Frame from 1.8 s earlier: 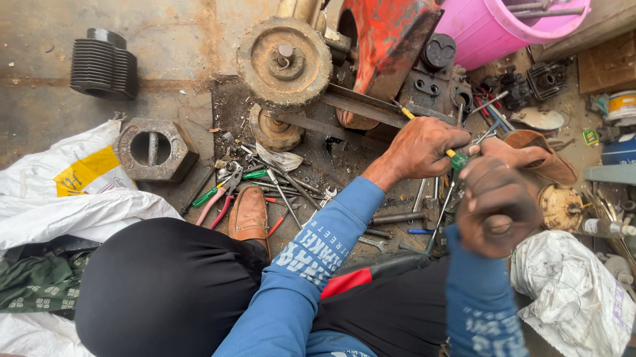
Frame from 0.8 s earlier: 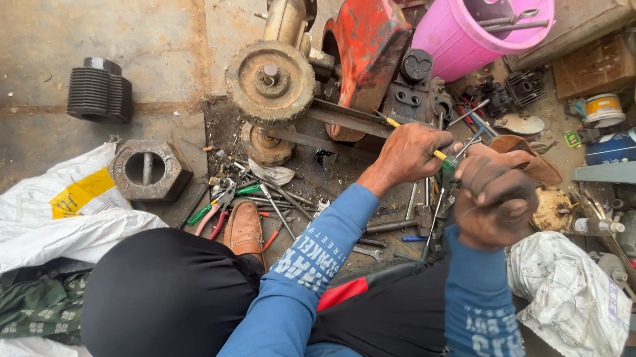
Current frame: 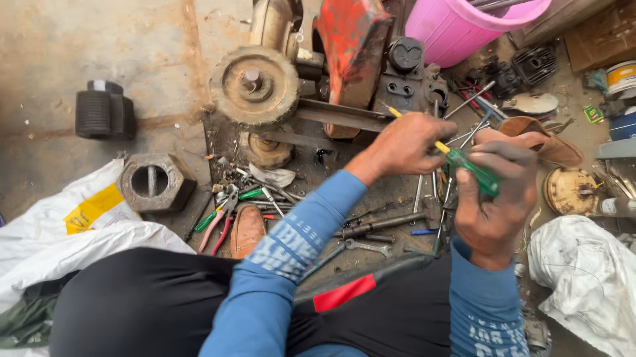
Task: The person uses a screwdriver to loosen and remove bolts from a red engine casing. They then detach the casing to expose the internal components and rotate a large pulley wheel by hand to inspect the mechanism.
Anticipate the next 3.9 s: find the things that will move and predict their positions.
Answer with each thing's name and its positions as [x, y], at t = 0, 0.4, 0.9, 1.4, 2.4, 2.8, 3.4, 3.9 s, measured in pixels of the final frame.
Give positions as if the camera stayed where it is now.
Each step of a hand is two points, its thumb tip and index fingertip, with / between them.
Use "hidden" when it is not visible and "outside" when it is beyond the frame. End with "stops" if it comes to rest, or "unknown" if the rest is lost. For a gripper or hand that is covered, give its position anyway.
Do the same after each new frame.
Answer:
long yellow screwdriver with green handle: [441, 148] [442, 174] [357, 220] [364, 220] [375, 213] [400, 198] [414, 185] [413, 184]
red engine casing: [353, 52] [364, 42] [369, 44] [372, 47] [367, 47] [371, 44] [361, 48] [363, 47]
left hand: [449, 156]/[449, 137] [370, 78]/[388, 60] [383, 57]/[384, 38] [382, 77]/[386, 59] [384, 80]/[384, 68] [391, 84]/[389, 70] [394, 87]/[384, 75] [397, 90]/[391, 74]
right hand: [460, 168]/[476, 165] [499, 198]/[495, 196] [391, 246]/[383, 241] [376, 253]/[371, 244] [381, 262]/[383, 243] [414, 248]/[417, 223] [440, 231]/[434, 202] [439, 228]/[432, 200]

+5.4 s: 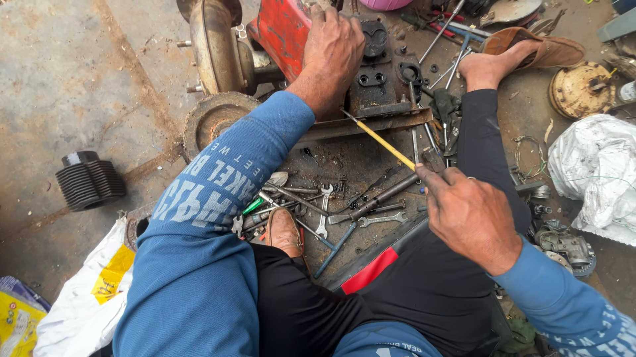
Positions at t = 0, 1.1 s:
long yellow screwdriver with green handle: [397, 155] [358, 144]
left hand: [349, 47]/[337, 28] [406, 15]/outside
right hand: [431, 195]/[419, 167] [378, 165]/[388, 163]

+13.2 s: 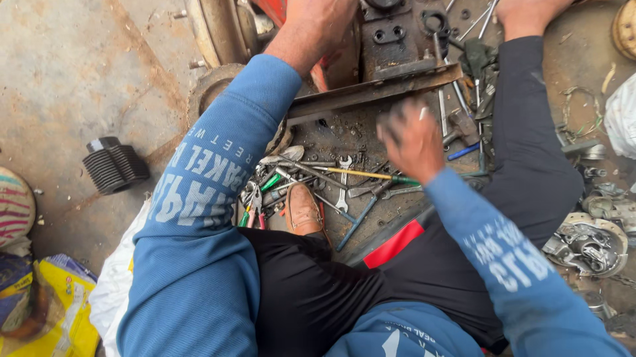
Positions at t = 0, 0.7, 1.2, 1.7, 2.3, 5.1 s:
red engine casing: [293, 20] [290, 7] [291, 9] [290, 10] [286, 9] [282, 5]
left hand: [341, 17]/[340, 10] [332, 36]/[344, 0] [350, 11]/outside [349, 17]/outside [344, 27]/[340, 14] [332, 4]/outside
right hand: [383, 133]/[386, 125] [359, 72]/[376, 75] [363, 73]/[370, 73] [362, 70]/[366, 74] [358, 63]/[364, 56] [351, 64]/[359, 55]

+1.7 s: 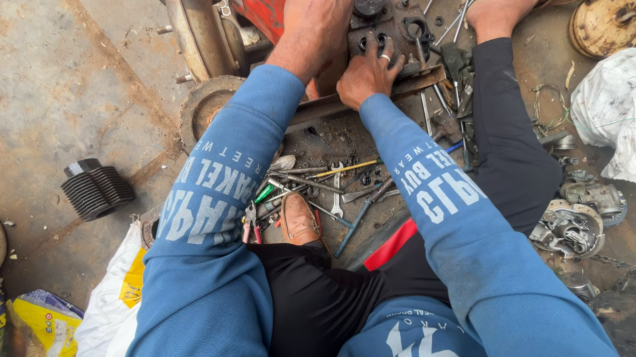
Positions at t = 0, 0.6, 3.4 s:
left hand: [335, 25]/[336, 6] [331, 35]/[326, 22] [319, 13]/outside
right hand: [350, 76]/[353, 80] [346, 70]/[351, 63] [339, 71]/[347, 62]

